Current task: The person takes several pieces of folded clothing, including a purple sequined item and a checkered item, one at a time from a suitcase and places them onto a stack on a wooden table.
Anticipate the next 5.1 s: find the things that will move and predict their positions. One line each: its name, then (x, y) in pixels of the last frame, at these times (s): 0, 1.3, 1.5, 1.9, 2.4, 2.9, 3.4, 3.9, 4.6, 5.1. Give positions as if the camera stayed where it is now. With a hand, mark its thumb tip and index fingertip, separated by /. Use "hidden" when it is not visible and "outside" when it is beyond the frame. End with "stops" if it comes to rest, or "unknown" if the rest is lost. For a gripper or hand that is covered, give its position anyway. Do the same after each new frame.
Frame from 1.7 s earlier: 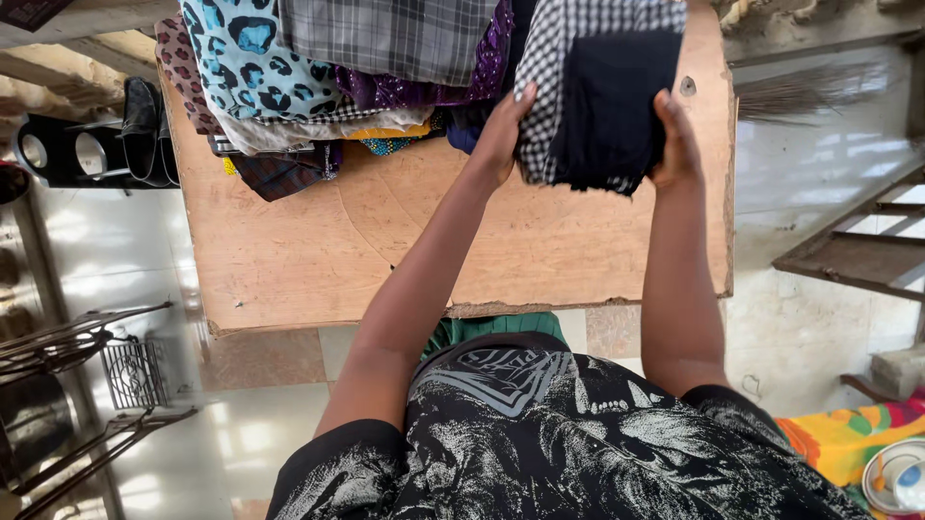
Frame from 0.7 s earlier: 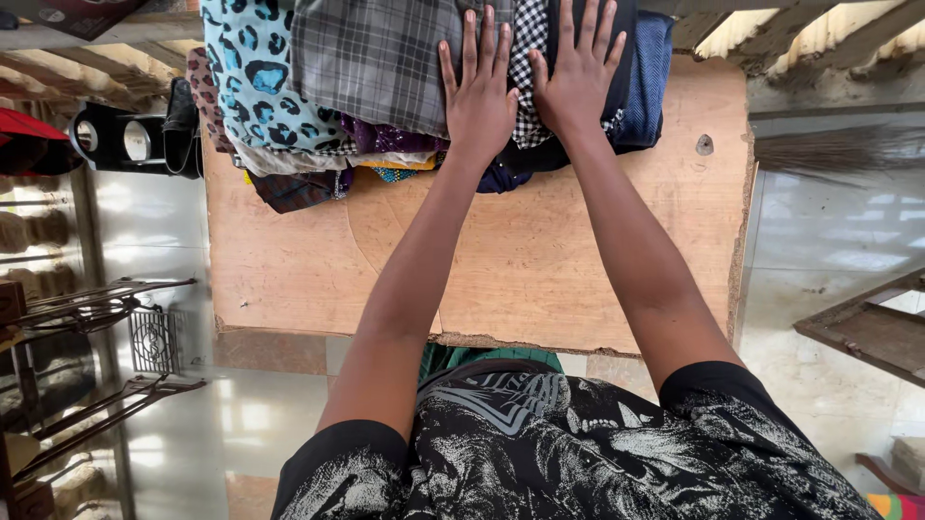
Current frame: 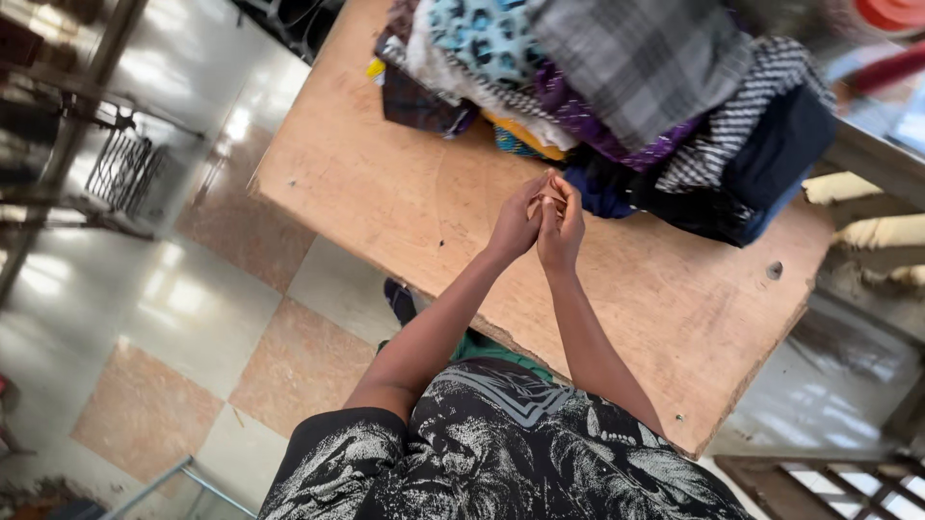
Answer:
left hand: (545, 201)/(551, 169) outside outside outside outside outside outside outside outside outside
right hand: (549, 192)/(555, 176) outside outside outside outside outside outside outside outside outside

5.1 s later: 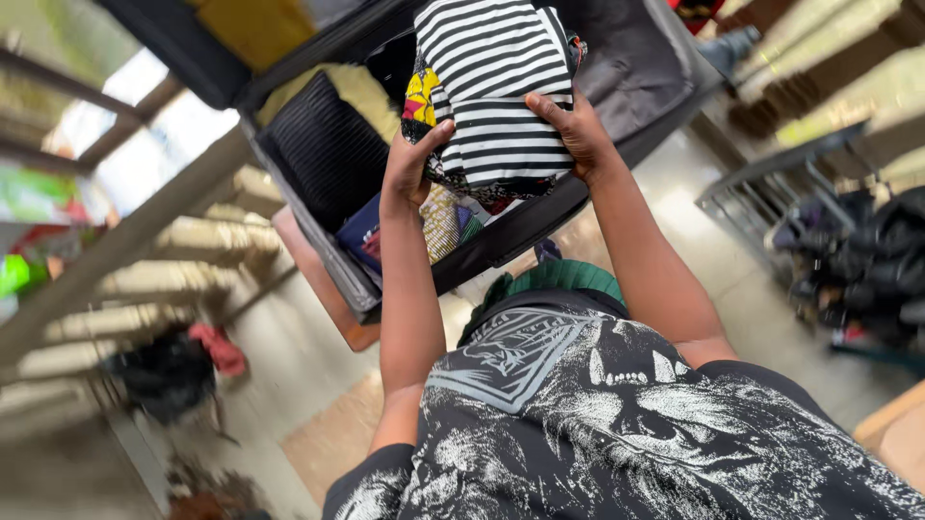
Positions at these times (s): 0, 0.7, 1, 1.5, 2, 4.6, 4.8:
folded black-and-white striped and colorful print clothes: (491, 95) (752, 285) outside outside outside outside outside
left hand: (448, 126)/(442, 99) (681, 250)/(688, 224) (847, 360)/(850, 329) outside outside outside outside
right hand: (532, 99)/(534, 82) (776, 305)/(793, 277) outside outside outside unknown

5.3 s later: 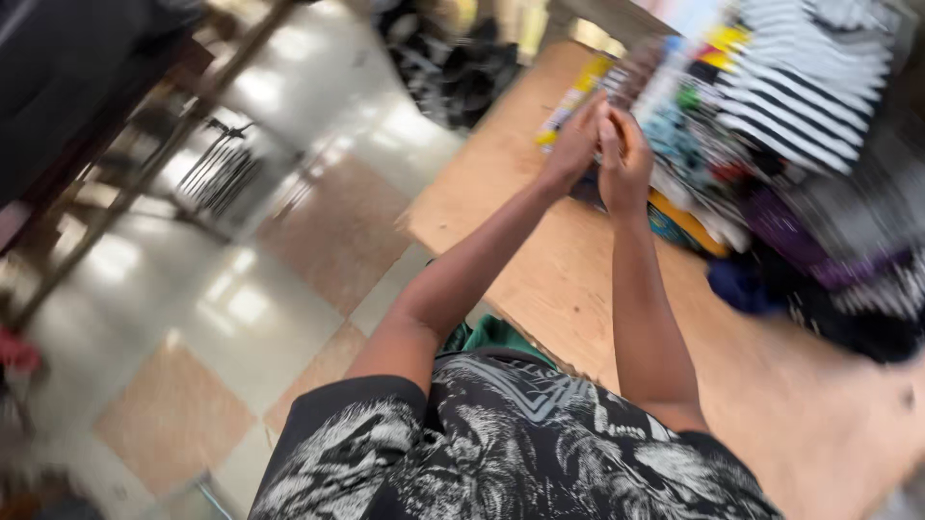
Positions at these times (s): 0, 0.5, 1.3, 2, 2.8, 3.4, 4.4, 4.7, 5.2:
left hand: (598, 108)/(608, 96) (288, 158)/(284, 141) (35, 215)/(46, 203) outside outside outside outside outside outside
right hand: (604, 121)/(600, 109) (268, 156)/(263, 155) (17, 207)/(29, 214) outside outside outside outside outside outside

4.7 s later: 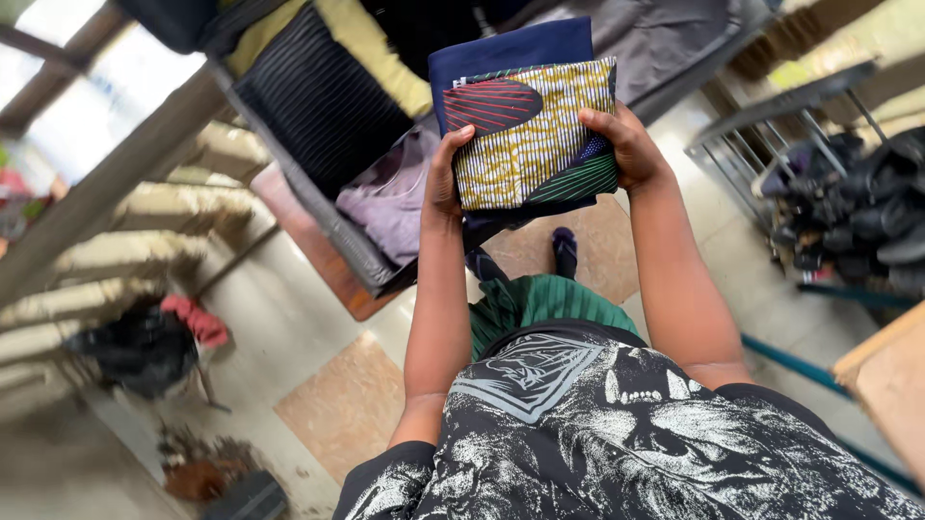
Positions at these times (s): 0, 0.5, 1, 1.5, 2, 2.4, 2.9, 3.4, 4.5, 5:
folded yellow wax-print and navy blue cloths: (526, 127) (805, 175) outside outside outside outside outside outside outside outside
left hand: (464, 131)/(479, 126) (743, 139)/(752, 141) outside outside outside outside outside outside outside outside
right hand: (588, 113)/(568, 93) (877, 194)/(851, 167) outside outside outside outside outside outside outside outside

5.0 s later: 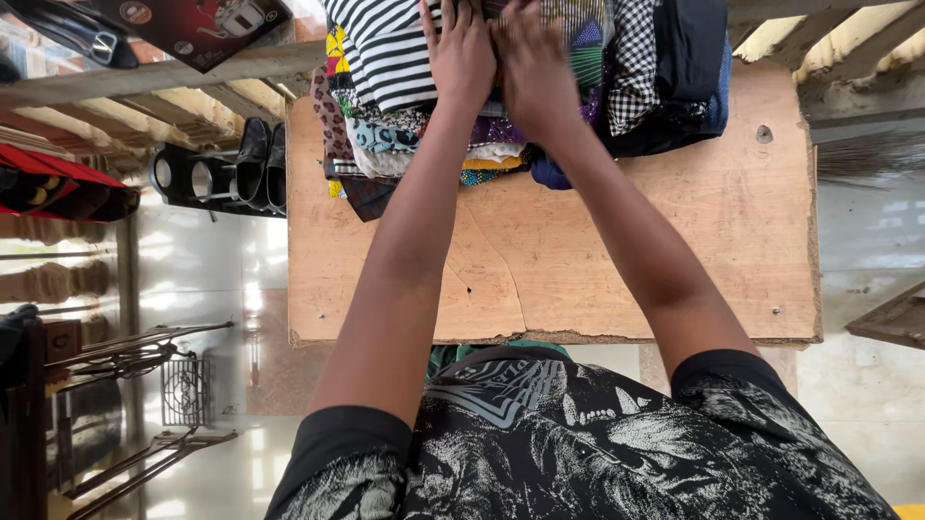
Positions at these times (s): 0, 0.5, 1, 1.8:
left hand: (481, 22)/outside (468, 91)/(465, 56) (313, 231)/(304, 213) (94, 501)/(87, 485)
right hand: (505, 65)/(509, 16) (485, 98)/(477, 67) (310, 226)/(302, 211) outside/(78, 514)

